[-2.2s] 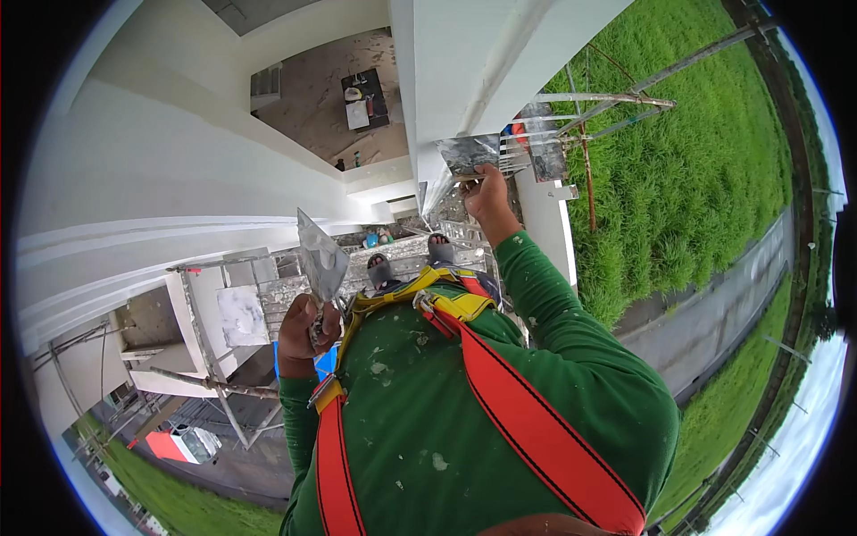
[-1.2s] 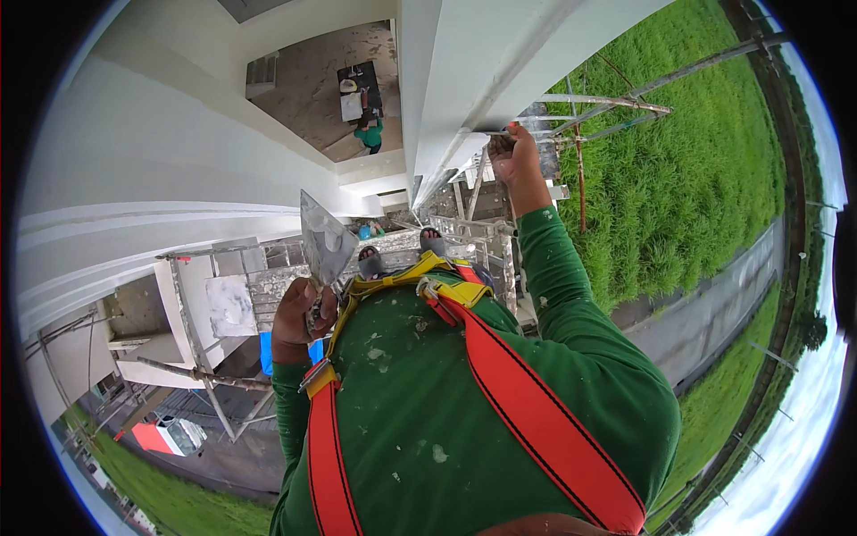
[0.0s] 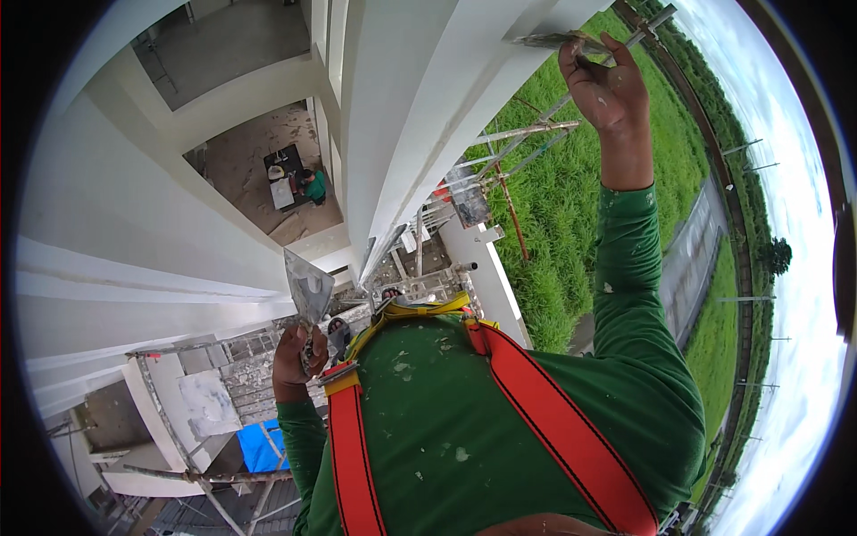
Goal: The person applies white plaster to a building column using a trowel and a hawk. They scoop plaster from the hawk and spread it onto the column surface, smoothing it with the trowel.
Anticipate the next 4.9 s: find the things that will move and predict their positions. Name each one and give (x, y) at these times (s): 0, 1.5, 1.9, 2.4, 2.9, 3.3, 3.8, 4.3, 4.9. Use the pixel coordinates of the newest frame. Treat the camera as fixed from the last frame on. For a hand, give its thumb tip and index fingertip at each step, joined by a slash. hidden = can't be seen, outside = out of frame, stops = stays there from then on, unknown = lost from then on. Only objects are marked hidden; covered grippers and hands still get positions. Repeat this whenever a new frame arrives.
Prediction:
triangular metal putty knife: (308, 293) (324, 266) (297, 331) (263, 379) (205, 443) (229, 456) (218, 474) (212, 496) (201, 464)
rectangular metal scraper with wooden grip: (556, 43) (402, 269) (336, 305) (259, 349) (166, 362) (218, 401) (160, 434) (172, 397) (213, 387)
left hand: (295, 327)/(313, 351) (336, 320)/(367, 343) (331, 359)/(361, 367) (279, 406)/(270, 409) (225, 457)/(251, 453) (246, 453)/(257, 455) (239, 482)/(258, 472) (223, 487)/(233, 490) (210, 461)/(215, 463)
right hand: (602, 42)/(570, 40) (377, 230)/(372, 245) (339, 297)/(324, 289) (256, 329)/(249, 334) (184, 359)/(168, 349) (211, 381)/(208, 386) (164, 424)/(154, 422) (166, 390)/(165, 390) (210, 388)/(210, 385)

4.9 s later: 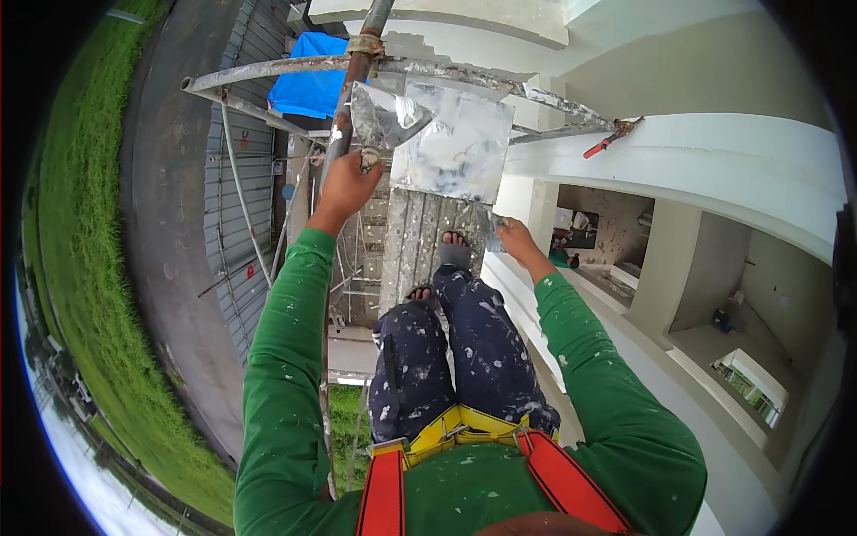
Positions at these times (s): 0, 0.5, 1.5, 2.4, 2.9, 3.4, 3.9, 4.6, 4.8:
triangular metal putty knife: (383, 123) (427, 101) (430, 100) (446, 130) (458, 159) (420, 93) (427, 110) (450, 147) (451, 147)
rectangular metal scraper with wooden grip: (494, 232) (437, 133) (455, 177) (544, 125) (506, 158) (441, 130) (436, 164) (526, 143) (492, 187)
left hand: (383, 165)/(370, 168) (402, 131)/(390, 124) (403, 129)/(393, 123) (424, 144)/(398, 164) (424, 169)/(400, 185) (413, 112)/(394, 138) (417, 120)/(401, 139) (421, 159)/(399, 176) (420, 165)/(401, 181)
right hand: (498, 230)/(497, 222) (441, 145)/(434, 135) (464, 177)/(453, 167) (519, 146)/(521, 137) (494, 160)/(495, 145) (453, 135)/(446, 130) (448, 166)/(440, 161) (504, 154)/(508, 147) (485, 177)/(483, 147)

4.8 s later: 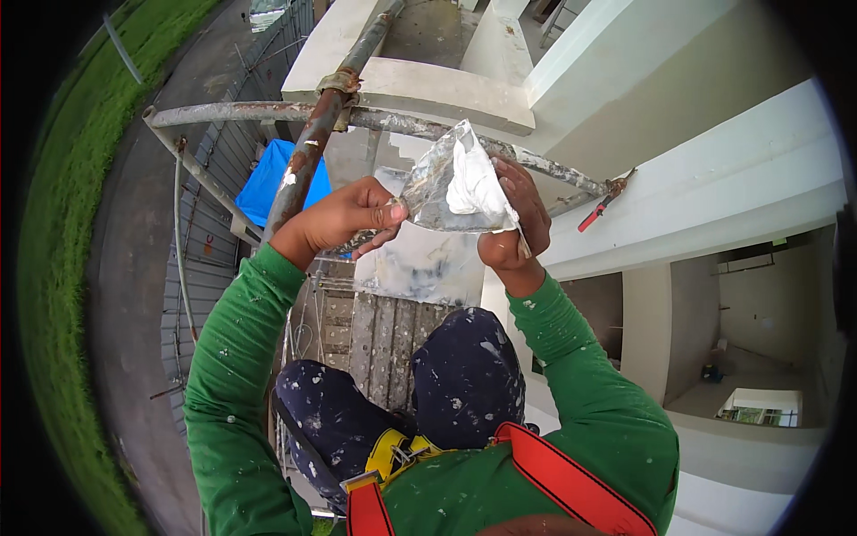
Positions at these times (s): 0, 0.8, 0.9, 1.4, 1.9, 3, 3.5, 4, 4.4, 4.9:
triangular metal putty knife: (450, 188) (496, 226) (500, 259) hidden hidden hidden hidden hidden hidden hidden
rectangular metal scraper with wooden grip: (520, 234) (519, 214) (556, 224) (673, 338) (624, 273) (185, 221) (184, 413) outside outside outside
left hand: (406, 211)/(374, 246) (468, 276)/(447, 339) (478, 342)/(460, 405) unknown
right hand: (507, 221)/(502, 173) (551, 239)/(536, 209) (586, 256)/(573, 231) (685, 335)/(675, 322) (645, 252)/(634, 254) (171, 223)/(186, 210) (176, 435)/(175, 411) outside unknown

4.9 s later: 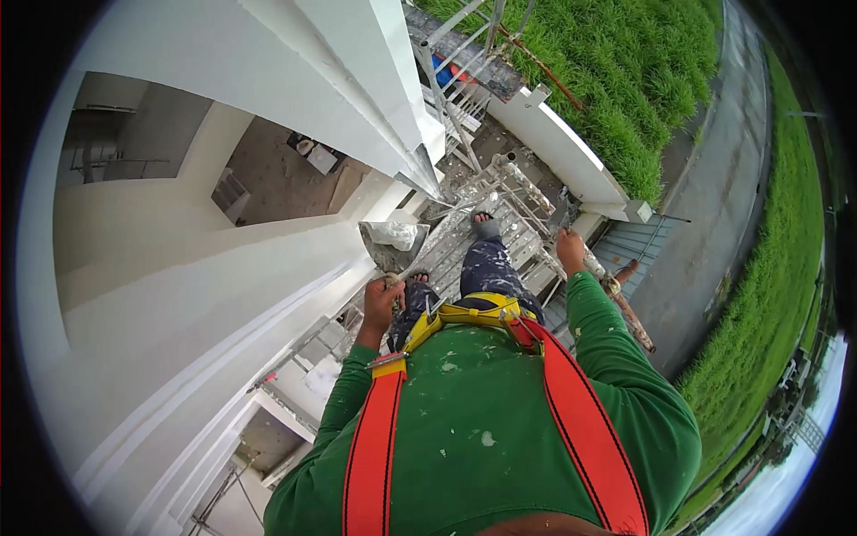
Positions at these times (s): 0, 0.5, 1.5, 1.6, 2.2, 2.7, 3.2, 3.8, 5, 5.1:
triangular metal putty knife: (392, 247) (425, 241) (451, 190) (450, 187) (437, 196) (428, 189) (439, 174) (456, 192) (446, 215) (445, 216)
rectangular metal scraper with wooden grip: (565, 217) (510, 137) (493, 130) (493, 128) (511, 124) (452, 158) (446, 151) (454, 162) (459, 180) (457, 179)
left hand: (401, 285)/(401, 295) (443, 275)/(445, 284) (456, 214)/(450, 217) (454, 211)/(449, 215) (447, 215)/(451, 220) (453, 197)/(454, 194) (405, 257)/(403, 257) (418, 312)/(421, 313) (376, 257)/(373, 259) (359, 247)/(358, 248)
right hand: (558, 230)/(560, 233) (514, 146)/(515, 142) (504, 136)/(506, 145) (502, 133)/(506, 145) (513, 141)/(507, 148) (461, 173)/(455, 182) (455, 159)/(459, 167) (461, 176)/(468, 179) (469, 187)/(467, 193) (468, 186)/(467, 193)

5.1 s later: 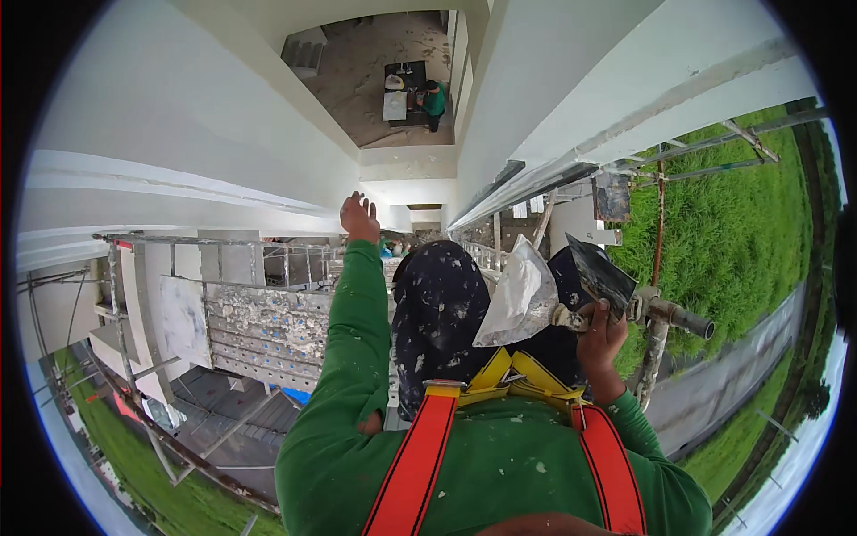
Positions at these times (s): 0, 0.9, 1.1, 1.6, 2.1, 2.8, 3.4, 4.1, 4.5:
triangular metal putty knife: (522, 299) (580, 292) (573, 291) (583, 280) (594, 279) (560, 289) (557, 291) (551, 294) (547, 285)
rectangular metal scraper with wooden grip: (600, 275) (654, 282) (647, 277) (644, 265) (635, 265) (610, 260) (632, 281) stops
left hand: (354, 193)/(350, 194) (484, 267)/(471, 248) (480, 264)/(466, 244) (415, 247)/(400, 238) (339, 331)/(338, 333) (334, 329)/(333, 334) (424, 147)/(405, 153) (407, 244)/(401, 242) (557, 350)/(555, 312)
right hand: (603, 302)/(588, 307) (649, 313)/(629, 317) (641, 309)/(619, 319) (643, 293)/(618, 309) (621, 298)/(617, 306) (608, 284)/(589, 307) (628, 308)/(613, 313) (623, 311)/(604, 318) (619, 306)/(600, 314)

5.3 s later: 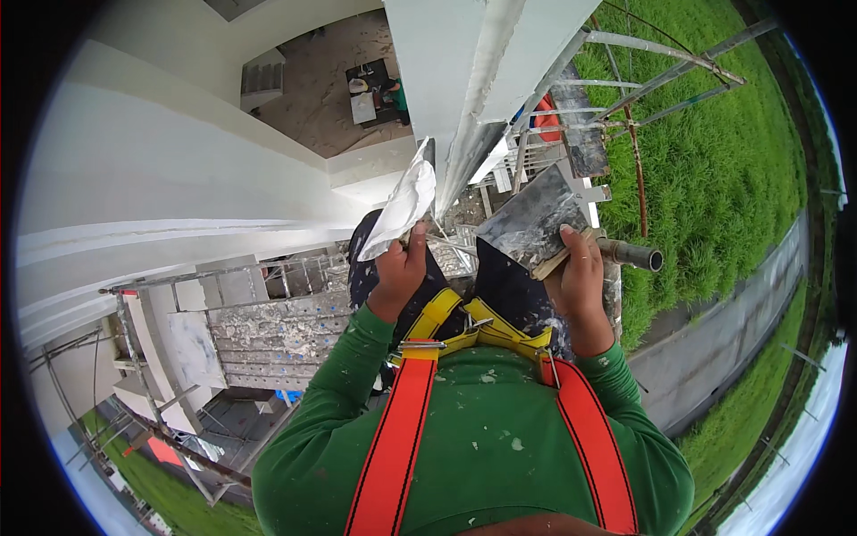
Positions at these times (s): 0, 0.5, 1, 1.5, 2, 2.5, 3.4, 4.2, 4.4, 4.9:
triangular metal putty knife: (404, 208) (430, 238) (328, 179) (303, 130) (319, 116) (324, 113) (324, 111) (322, 113) (321, 114) (329, 110)
rectangular metal scraper with wooden grip: (536, 222) (486, 239) (612, 175) (616, 65) outside outside (675, 34) (588, 10) (588, 11) (593, 16)
left hand: (420, 230)/(417, 226) (388, 244)/(396, 226) (356, 188)/(362, 196) (333, 132)/(353, 142) (346, 121)/(358, 134) (350, 119)/(362, 129) (352, 118)/(364, 127) (352, 118)/(366, 127) (351, 118)/(367, 132) (358, 116)/(373, 130)
right hand: (568, 228)/(558, 218) (514, 235)/(503, 233) (634, 194)/(618, 155) (596, 86)/(580, 88) (605, 11)/outside outside (653, 60)/(642, 34) (576, 35)/(550, 23) (578, 38)/(550, 25) (587, 40)/(562, 26)

